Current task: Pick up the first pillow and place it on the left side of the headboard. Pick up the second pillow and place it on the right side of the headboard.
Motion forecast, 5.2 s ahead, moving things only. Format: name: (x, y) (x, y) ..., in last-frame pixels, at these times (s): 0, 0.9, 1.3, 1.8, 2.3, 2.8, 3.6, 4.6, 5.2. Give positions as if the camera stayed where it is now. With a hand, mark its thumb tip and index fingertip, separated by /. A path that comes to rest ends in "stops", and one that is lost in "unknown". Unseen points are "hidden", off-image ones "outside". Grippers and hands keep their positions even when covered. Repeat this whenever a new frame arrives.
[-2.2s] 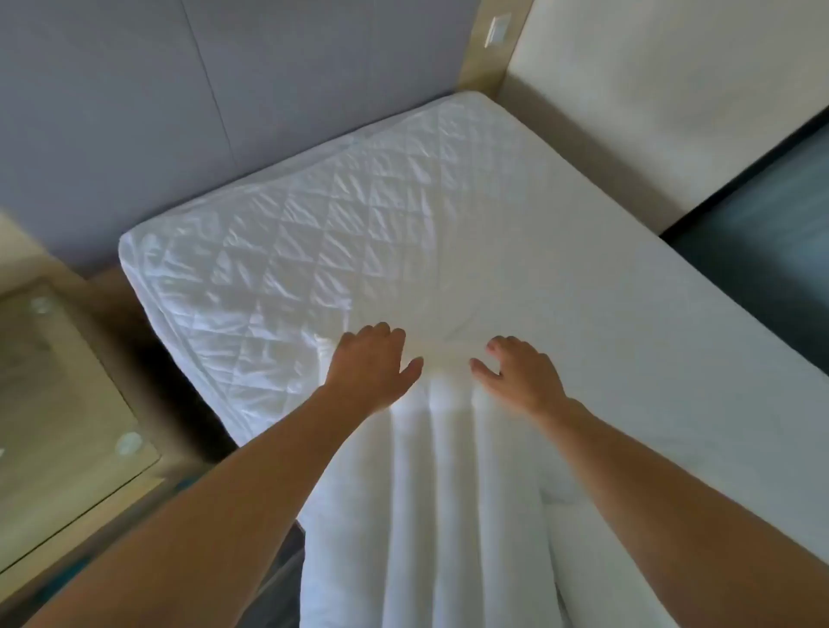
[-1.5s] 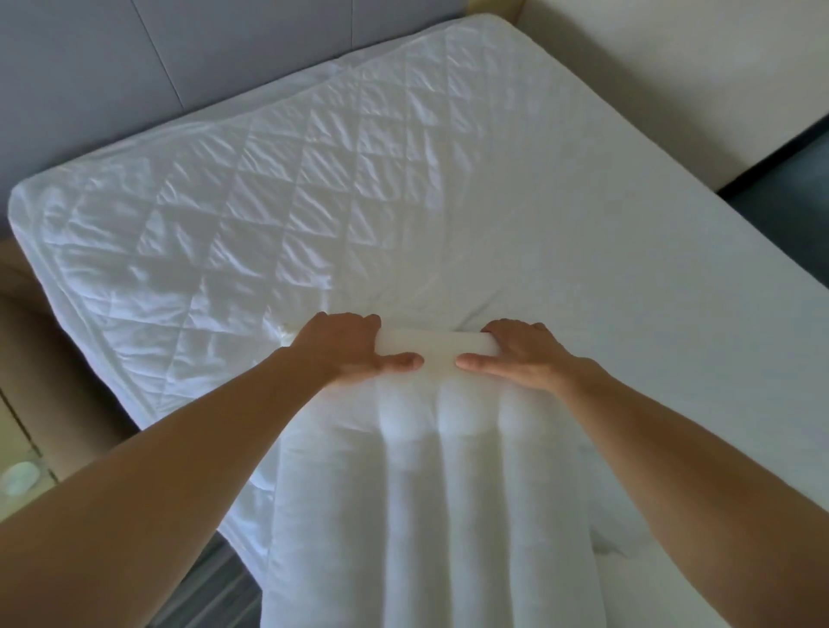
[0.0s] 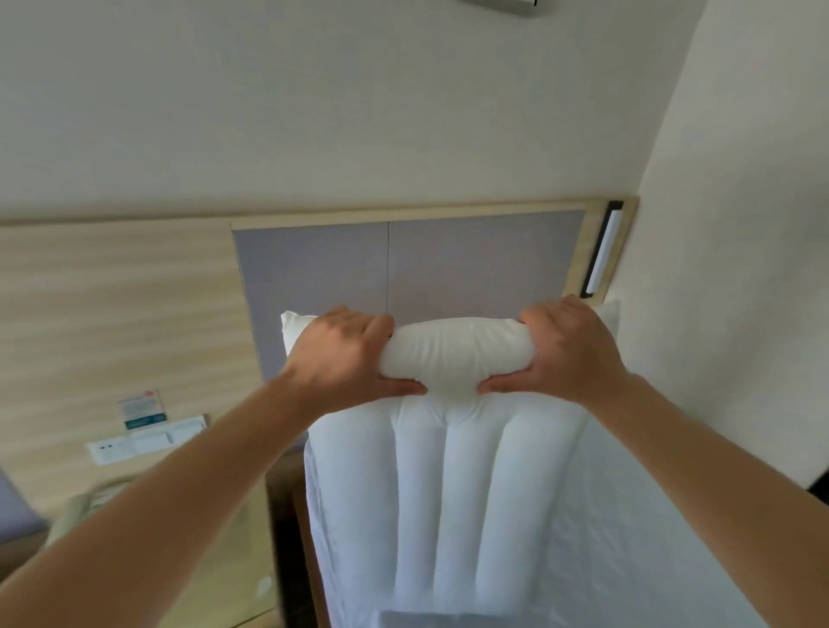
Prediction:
white ribbed pillow: (443, 479) (398, 329) (389, 335) (386, 341) (377, 322) stops
left hand: (419, 387)/(375, 344) (378, 249)/(348, 230) (378, 262)/(355, 246) (379, 266)/(358, 240) (404, 272)/(387, 230) (511, 399)/(481, 333) outside outside outside
right hand: (481, 377)/(533, 333) (409, 241)/(432, 216) (402, 256)/(419, 236) (407, 265)/(413, 226) (432, 273)/(450, 229) (537, 407)/(563, 340) outside outside outside

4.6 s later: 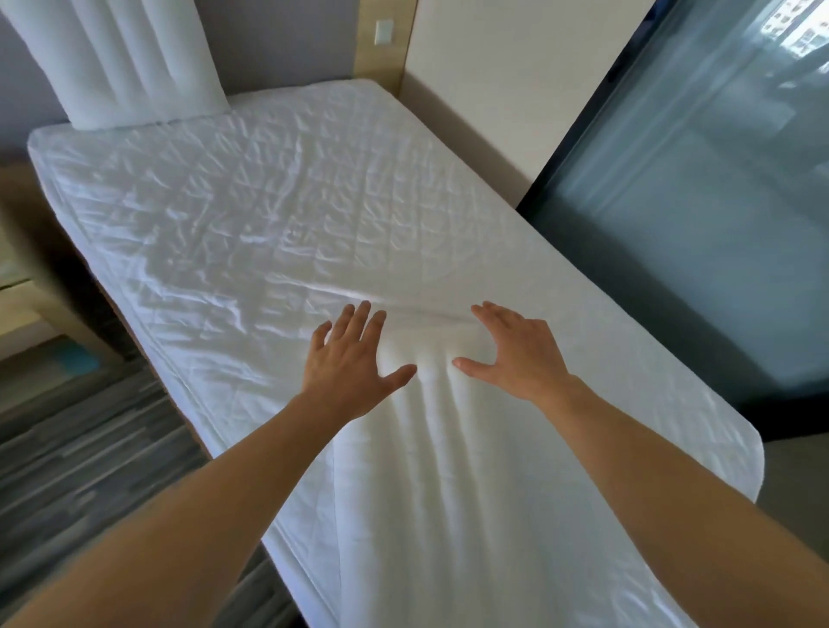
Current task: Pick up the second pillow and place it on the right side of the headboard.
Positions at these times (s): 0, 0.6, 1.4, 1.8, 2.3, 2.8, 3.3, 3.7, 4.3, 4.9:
white ribbed pillow: (447, 479) (447, 479) (415, 428) (423, 431) (380, 517) outside outside outside outside outside
left hand: (413, 362)/(378, 306) (406, 347)/(376, 323) (407, 357)/(373, 333) (414, 359)/(376, 325) (389, 403)/(298, 329) (99, 54)/outside outside outside outside outside
right hand: (456, 359)/(477, 305) (431, 346)/(441, 319) (431, 356)/(453, 334) (442, 355)/(473, 325) (451, 387)/(517, 301) (343, 27)/outside outside outside outside outside

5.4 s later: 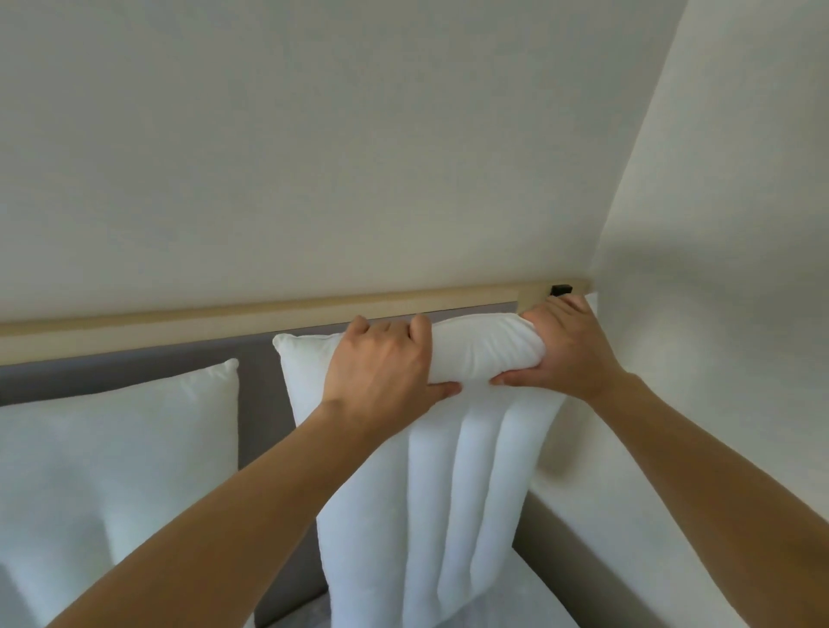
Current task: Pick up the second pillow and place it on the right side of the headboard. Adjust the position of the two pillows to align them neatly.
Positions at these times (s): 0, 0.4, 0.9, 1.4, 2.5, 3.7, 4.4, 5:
white ribbed pillow: (110, 505) (110, 505) (110, 505) (110, 505) (59, 609) (127, 462) stops
white ribbed pillow: (434, 473) (415, 446) (409, 465) (395, 475) (395, 475) (395, 475) (408, 464) (388, 461)
left hand: (453, 384)/(406, 345) (427, 370)/(390, 345) (421, 388)/(382, 356) (296, 420)/(258, 349) outside (308, 405)/(268, 340) (397, 394)/(367, 366) (380, 379)/(355, 350)
right hand: (491, 370)/(528, 321) (451, 366)/(471, 332) (445, 385)/(453, 336) (341, 409)/(355, 328) (19, 489)/(127, 420) (331, 389)/(356, 325) (424, 400)/(439, 352) (404, 388)/(434, 351)

